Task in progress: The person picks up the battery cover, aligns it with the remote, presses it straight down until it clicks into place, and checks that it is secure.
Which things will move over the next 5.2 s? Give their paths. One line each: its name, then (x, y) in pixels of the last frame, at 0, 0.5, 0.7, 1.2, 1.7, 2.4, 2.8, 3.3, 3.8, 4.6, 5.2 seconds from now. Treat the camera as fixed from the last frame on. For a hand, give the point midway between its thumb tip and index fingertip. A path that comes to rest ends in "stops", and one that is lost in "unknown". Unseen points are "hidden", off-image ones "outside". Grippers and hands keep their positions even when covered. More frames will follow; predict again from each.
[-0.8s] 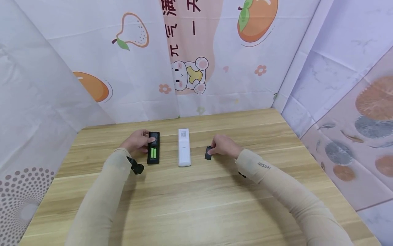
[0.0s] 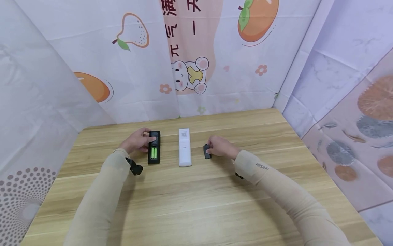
black battery cover: (207, 152) (207, 150) (207, 150) (207, 150) (208, 149) (203, 148) (202, 147) (202, 147) (194, 146) (181, 146) (173, 145)
right hand: (206, 149) (207, 148) (207, 148) (206, 148) (207, 147) (202, 145) (201, 145) (200, 144) (192, 143) (180, 145) (172, 145)

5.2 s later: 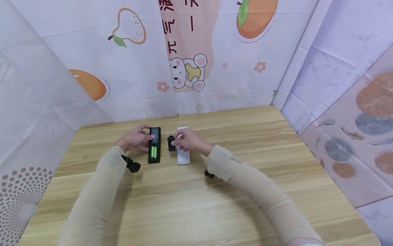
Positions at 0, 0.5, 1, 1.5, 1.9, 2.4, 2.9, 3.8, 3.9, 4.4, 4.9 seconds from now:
black battery cover: (171, 143) (165, 145) (158, 148) (156, 150) stops
right hand: (170, 143) (163, 144) (158, 147) (154, 149) (153, 150) (154, 150) (153, 152) (154, 150) stops

